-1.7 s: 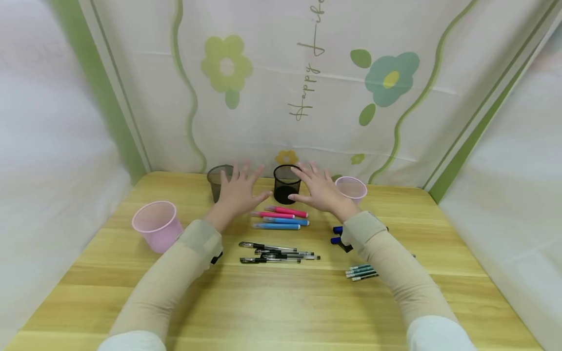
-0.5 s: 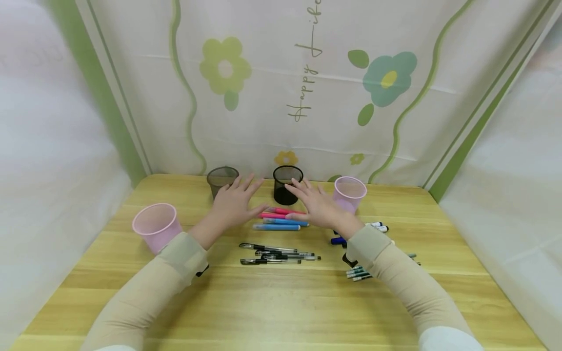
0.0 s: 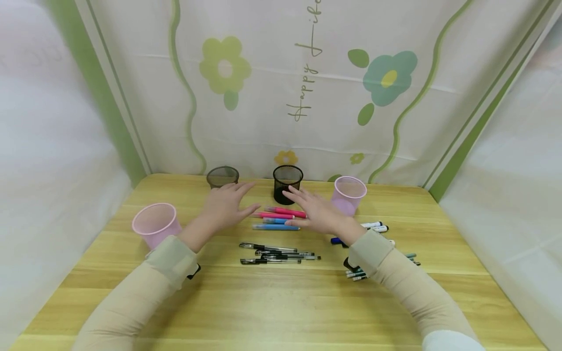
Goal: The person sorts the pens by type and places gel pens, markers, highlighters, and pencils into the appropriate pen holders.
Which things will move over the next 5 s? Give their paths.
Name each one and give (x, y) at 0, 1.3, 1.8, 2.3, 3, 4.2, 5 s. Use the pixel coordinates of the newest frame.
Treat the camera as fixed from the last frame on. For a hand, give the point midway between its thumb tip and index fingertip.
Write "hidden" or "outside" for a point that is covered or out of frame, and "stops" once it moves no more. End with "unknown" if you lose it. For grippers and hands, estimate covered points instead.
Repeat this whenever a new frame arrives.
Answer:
left hand: (256, 195) (200, 192) (180, 201) (165, 209) (156, 213) (149, 214) unknown
right hand: (283, 208) (276, 224) (272, 232) (268, 238) (267, 243) (263, 247) (262, 247)

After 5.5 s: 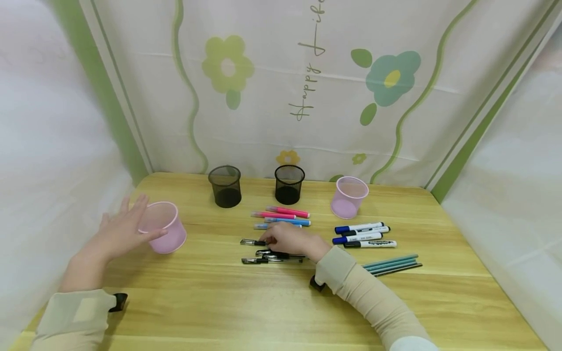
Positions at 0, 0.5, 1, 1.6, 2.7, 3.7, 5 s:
black gel pen with clear barrel: (269, 244) (269, 241) (269, 236) (261, 224) (237, 206) (205, 189) (166, 221)
right hand: (262, 247) (264, 245) (264, 238) (256, 223) (233, 199) (200, 189) (179, 199)

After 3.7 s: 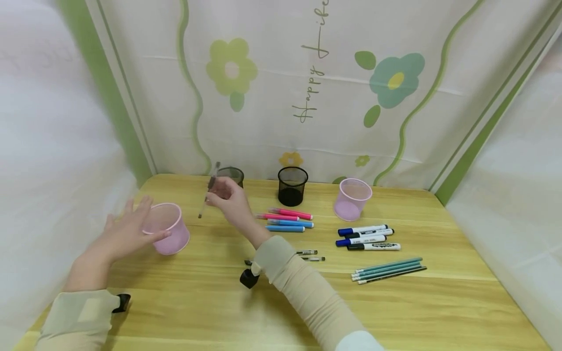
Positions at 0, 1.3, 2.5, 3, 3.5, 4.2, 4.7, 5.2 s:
black gel pen with clear barrel: (209, 190) (170, 222) stops
right hand: (204, 190) (183, 200) (213, 201) (233, 207) (252, 207) (270, 229) (277, 244) (278, 251)

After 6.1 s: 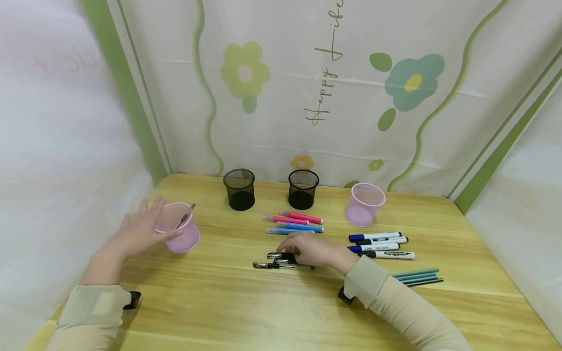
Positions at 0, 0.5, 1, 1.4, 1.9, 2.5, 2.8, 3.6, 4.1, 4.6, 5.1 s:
black gel pen with clear barrel: (294, 256) (295, 256) (296, 249) (295, 243) (290, 232) (279, 222) (275, 219) (263, 205) (249, 208) (235, 208) (215, 204)
right hand: (286, 256) (286, 256) (287, 251) (286, 242) (281, 229) (271, 219) (266, 215) (259, 195) (246, 196) (231, 198) (214, 198)

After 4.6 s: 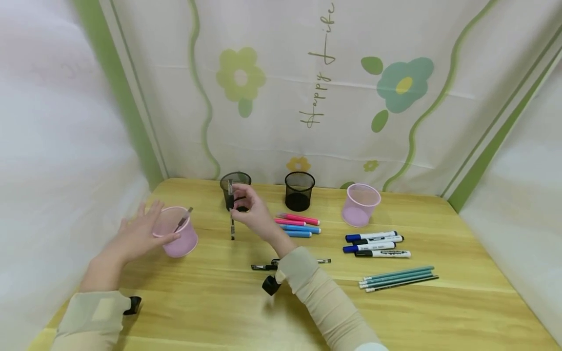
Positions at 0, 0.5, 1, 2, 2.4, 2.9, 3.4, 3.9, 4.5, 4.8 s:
black gel pen with clear barrel: (232, 210) (212, 206) (198, 207) (181, 221) stops
right hand: (228, 200) (212, 200) (200, 200) (199, 206) (205, 205) (219, 209) (241, 224) (261, 237) (277, 244) (282, 255)

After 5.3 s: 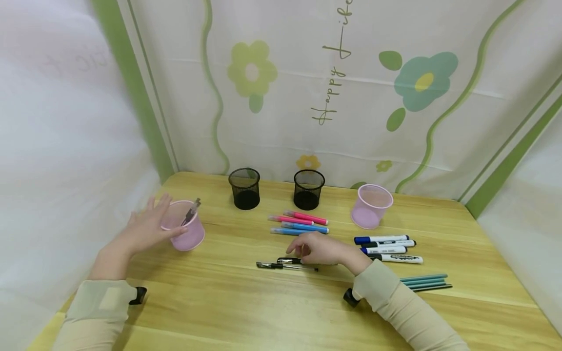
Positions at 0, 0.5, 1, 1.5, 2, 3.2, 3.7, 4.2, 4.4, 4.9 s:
black gel pen with clear barrel: (306, 261) (307, 261) (306, 258) (306, 252) (299, 248) (279, 223) (265, 213) (247, 204) (241, 199) (222, 196)
right hand: (294, 260) (300, 263) (300, 262) (301, 256) (293, 249) (274, 219) (261, 206) (243, 197) (239, 193) (223, 190)

